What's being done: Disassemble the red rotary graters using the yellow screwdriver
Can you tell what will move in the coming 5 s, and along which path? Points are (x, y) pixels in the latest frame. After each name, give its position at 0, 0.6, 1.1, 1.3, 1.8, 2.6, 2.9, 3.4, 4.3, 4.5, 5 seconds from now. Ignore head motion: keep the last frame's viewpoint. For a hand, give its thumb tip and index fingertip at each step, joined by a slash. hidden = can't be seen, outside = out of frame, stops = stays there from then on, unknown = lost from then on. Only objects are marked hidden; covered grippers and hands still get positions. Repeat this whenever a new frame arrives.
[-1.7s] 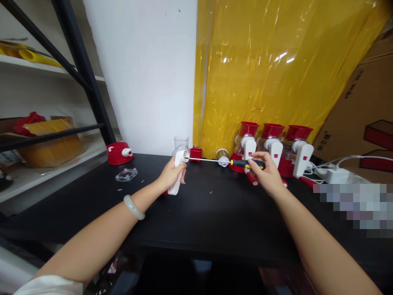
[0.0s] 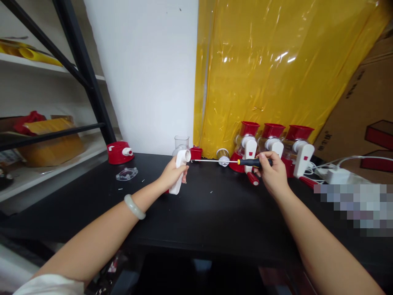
yellow and black screwdriver: (238, 162) (237, 165) (236, 169) (236, 169) (234, 172) (226, 179) (229, 182) (235, 191) (235, 191) (235, 191) hidden
white crank handle with red grip: (178, 171) (179, 170) (197, 180) (205, 186) (201, 178) (192, 176) (194, 176) (200, 174) (201, 171) (202, 171) (187, 169)
left hand: (189, 168)/(185, 160) (195, 169)/(188, 160) (202, 186)/(205, 176) (207, 190)/(213, 182) (211, 185)/(208, 176) (197, 159)/(199, 167) (198, 164)/(200, 167) (207, 177)/(204, 168) (207, 173)/(204, 163) (208, 174)/(205, 164) (190, 152)/(192, 157)
right hand: (259, 154)/(260, 158) (258, 155)/(258, 159) (251, 161)/(252, 163) (247, 163)/(247, 165) (232, 177)/(236, 172) (230, 182)/(233, 181) (211, 172)/(210, 177) (205, 171)/(206, 177) (210, 169)/(210, 175) (210, 170)/(211, 179) (229, 160)/(231, 168)

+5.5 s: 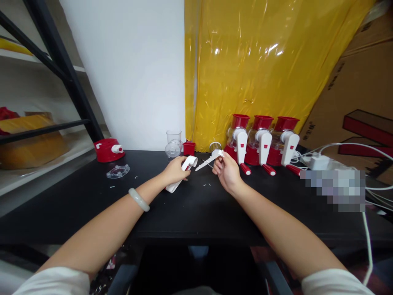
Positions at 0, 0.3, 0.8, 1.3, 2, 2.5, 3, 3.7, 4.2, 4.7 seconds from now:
white crank handle with red grip: (182, 172) (185, 172) (184, 180) (180, 180) (180, 180) (180, 180) (185, 176) (189, 175) stops
white crank cover strip: (208, 161) (208, 164) (206, 163) (190, 154) (127, 173) stops
left hand: (190, 171)/(191, 163) (189, 175)/(194, 165) (198, 165)/(200, 158) (184, 158)/(186, 155) (138, 174)/(125, 175) (182, 182)/(181, 166) (185, 181)/(191, 173) (197, 180)/(196, 164) (198, 181)/(195, 164) (197, 182)/(197, 168)
right hand: (220, 151)/(222, 160) (217, 153)/(220, 161) (216, 153)/(217, 162) (210, 156)/(205, 165) (200, 165)/(199, 173) (200, 166)/(199, 173) (200, 165)/(201, 172) (200, 175)/(197, 174) (198, 176)/(199, 175) (198, 178)/(202, 178)

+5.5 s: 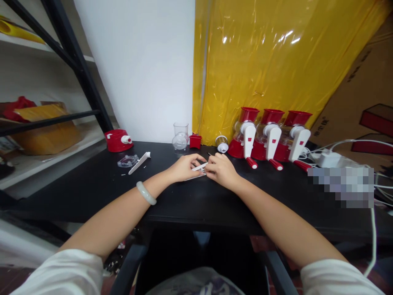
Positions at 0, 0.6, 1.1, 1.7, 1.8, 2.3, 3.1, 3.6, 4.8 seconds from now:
left hand: (203, 175)/(205, 163) (203, 172)/(203, 160) (203, 173)/(204, 160) (203, 175)/(205, 161) (203, 174)/(205, 161) (200, 173)/(203, 160) (201, 175)/(204, 162) (194, 168)/(199, 159) (197, 169)/(204, 162)
right hand: (205, 172)/(207, 172) (203, 169)/(205, 168) (204, 170)/(208, 172) (204, 171)/(207, 173) (204, 171)/(207, 172) (203, 171)/(203, 171) (203, 172)/(203, 173) (212, 170)/(209, 170) (207, 168)/(206, 162)

